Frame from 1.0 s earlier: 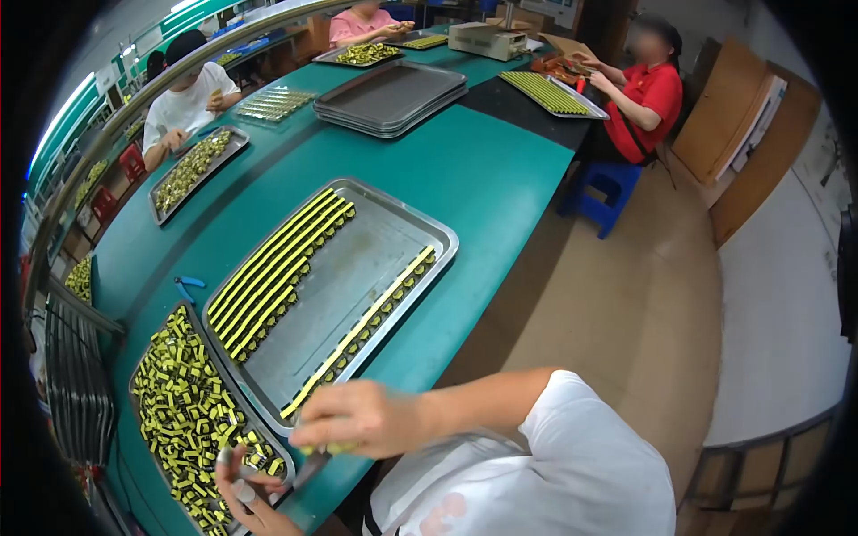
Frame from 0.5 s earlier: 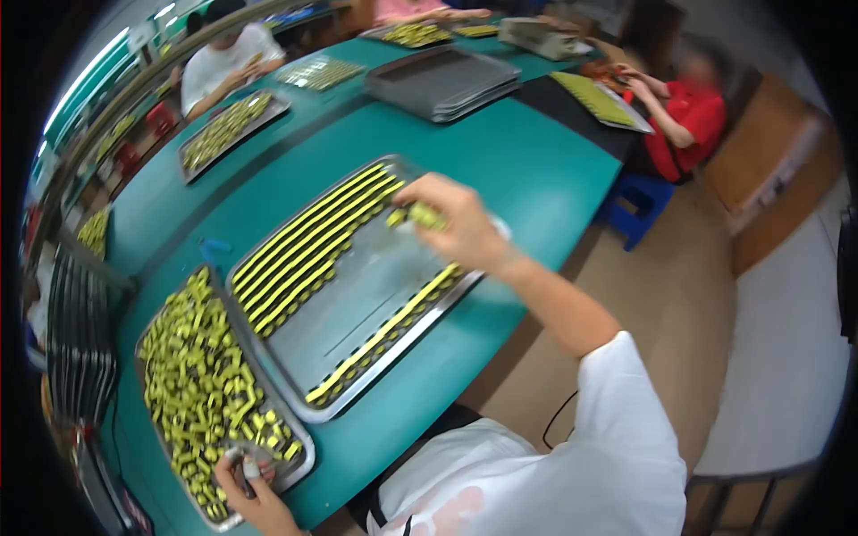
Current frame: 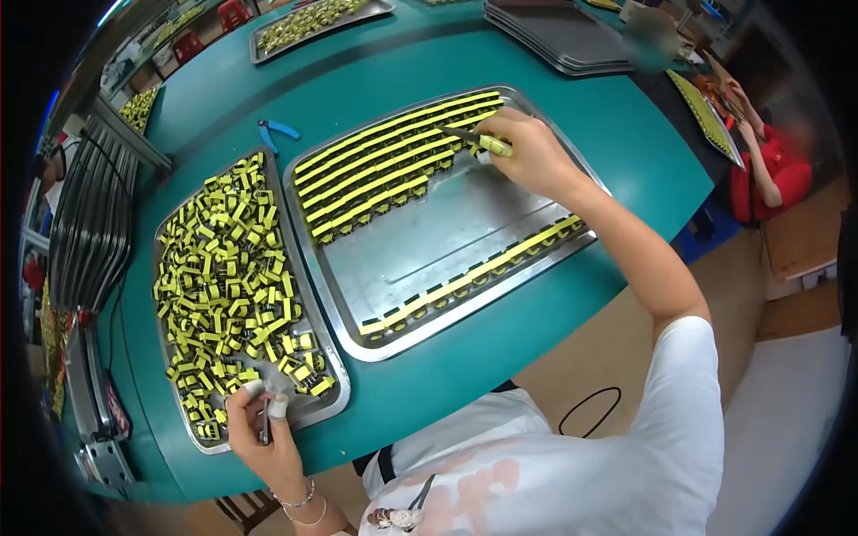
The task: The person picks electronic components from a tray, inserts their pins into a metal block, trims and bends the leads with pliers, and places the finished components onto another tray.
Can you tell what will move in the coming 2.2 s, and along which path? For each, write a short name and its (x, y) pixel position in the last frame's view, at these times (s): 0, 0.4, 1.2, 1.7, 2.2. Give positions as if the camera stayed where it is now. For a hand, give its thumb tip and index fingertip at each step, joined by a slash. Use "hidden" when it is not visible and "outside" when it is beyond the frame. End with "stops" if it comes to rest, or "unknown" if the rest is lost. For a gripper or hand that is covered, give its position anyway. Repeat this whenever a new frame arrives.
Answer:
yellow-handled pliers: (481, 141) (459, 147) (311, 422) (266, 422) (287, 453)
small metal block: (264, 422) (256, 416) (279, 410) (255, 420) hidden
yellow and black electronic component: (476, 150) (446, 162) hidden hidden hidden
left hand: (275, 398)/(258, 385) (273, 396)/(244, 383) (266, 413)/(254, 398) (251, 424)/(230, 408) (244, 431)/(220, 417)
right hand: (489, 150)/(479, 132) (471, 155)/(460, 139) (345, 430)/(294, 413) (291, 428)/(262, 428) (289, 441)/(259, 450)

